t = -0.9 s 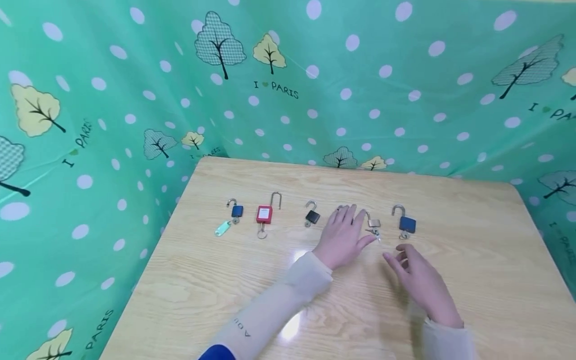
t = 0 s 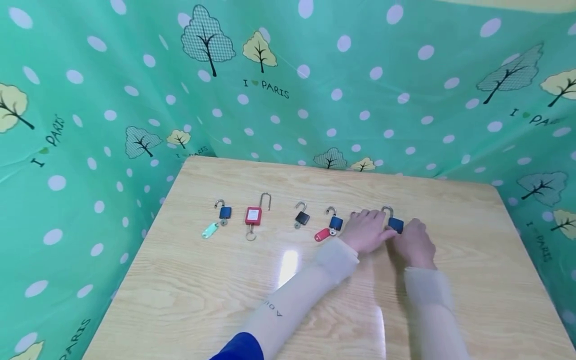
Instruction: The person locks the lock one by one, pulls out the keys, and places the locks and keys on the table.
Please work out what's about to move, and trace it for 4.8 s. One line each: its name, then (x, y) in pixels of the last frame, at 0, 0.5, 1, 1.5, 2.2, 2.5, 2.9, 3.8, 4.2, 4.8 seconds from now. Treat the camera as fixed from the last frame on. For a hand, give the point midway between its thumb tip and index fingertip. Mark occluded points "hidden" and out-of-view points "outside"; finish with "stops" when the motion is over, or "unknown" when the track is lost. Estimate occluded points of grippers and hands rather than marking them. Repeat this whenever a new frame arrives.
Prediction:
large blue padlock: (395, 224) (394, 222) (393, 228) (396, 226) (389, 222) (387, 224) (387, 227) (385, 233) (389, 230) (394, 226)
left hand: (391, 222) (387, 221) (386, 217) (390, 205) (389, 200) (390, 200) (389, 203) (385, 215) (392, 211) (396, 213)
right hand: (400, 230) (398, 228) (389, 233) (394, 228) (387, 223) (384, 223) (383, 225) (380, 229) (386, 227) (393, 226)

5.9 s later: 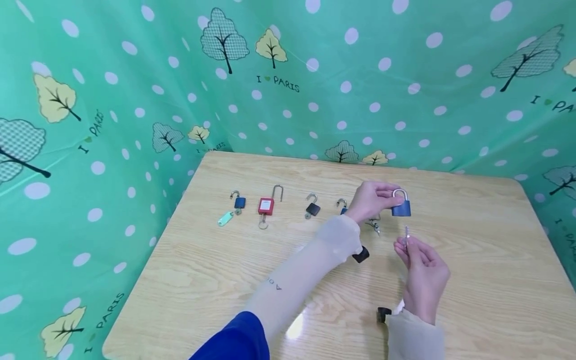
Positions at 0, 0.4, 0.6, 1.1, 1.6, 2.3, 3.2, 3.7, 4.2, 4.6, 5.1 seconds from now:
large blue padlock: (400, 206) (411, 215) (411, 218) (409, 218) (406, 217) (404, 211) stops
silver key on a ring: (407, 236) (407, 247) (410, 242) (412, 242) (411, 247) hidden (412, 245) stops
small brass padlock: hidden (367, 209) (367, 209) (367, 209) (367, 209) (367, 209) (370, 214) (365, 211) (370, 198) (368, 191) (365, 190)
small bunch of silver keys: (375, 226) (375, 226) (375, 226) (375, 226) (375, 226) (375, 226) hidden hidden (370, 218) stops
left hand: (402, 195) (413, 205) (413, 208) (409, 207) (407, 205) (378, 194) (365, 208) (366, 206) (377, 195) (370, 183) (371, 178)
right hand: (406, 238) (411, 248) (413, 244) (416, 245) (413, 247) (400, 228) (374, 220) (372, 224) (374, 206) (369, 199) (366, 197)

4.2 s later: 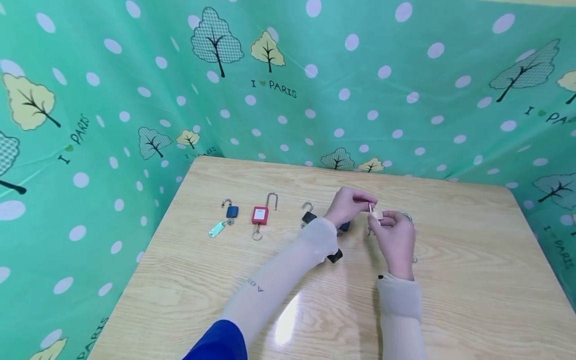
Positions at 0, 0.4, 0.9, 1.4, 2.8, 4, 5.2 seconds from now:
left hand: (375, 204) (368, 193) (371, 189) (373, 190) (376, 193) (372, 195) (374, 199)
right hand: (373, 216) (369, 210) (366, 208) (365, 207) (367, 206) (363, 206) (369, 205)

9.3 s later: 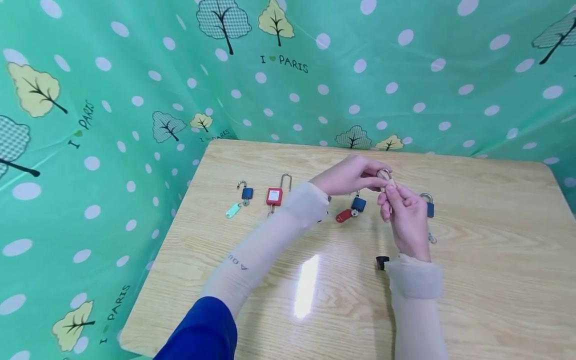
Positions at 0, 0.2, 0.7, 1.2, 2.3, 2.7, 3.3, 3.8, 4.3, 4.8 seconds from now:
small brass padlock: (385, 178) (383, 178) (389, 179) (382, 188) (392, 199) (391, 201) (395, 203) (395, 203) (395, 203) hidden
small bunch of silver keys: hidden hidden hidden (386, 197) hidden hidden (400, 219) (400, 219) (400, 219) hidden
small blue padlock: (358, 203) (358, 203) (358, 203) (358, 203) (358, 203) (358, 203) (359, 202) (359, 201) (360, 196) (366, 189)
left hand: (390, 182) (388, 180) (395, 184) (388, 189) (392, 201) (376, 190) (359, 192) (359, 193) (358, 185) (365, 175)
right hand: (384, 187) (385, 188) (391, 184) (384, 195) (394, 206) (397, 201) (357, 205) (356, 205) (359, 196) (363, 189)

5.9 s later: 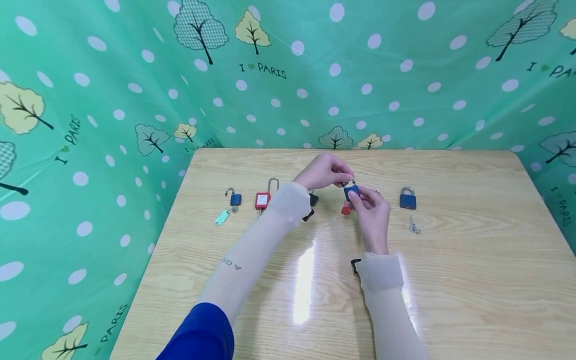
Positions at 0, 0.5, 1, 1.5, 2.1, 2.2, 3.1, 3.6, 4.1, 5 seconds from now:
key with red tag: (347, 209) (347, 209) (347, 210) (349, 212) (350, 208) (351, 212) (341, 209) (350, 216) (359, 216) (359, 215)
left hand: (351, 178) (353, 178) (357, 177) (356, 179) (356, 184) (356, 181) (344, 182) (343, 190) (367, 186) (376, 207)
right hand: (350, 188) (351, 187) (351, 188) (351, 188) (351, 188) (351, 191) (338, 209) (346, 208) (367, 206) (378, 209)

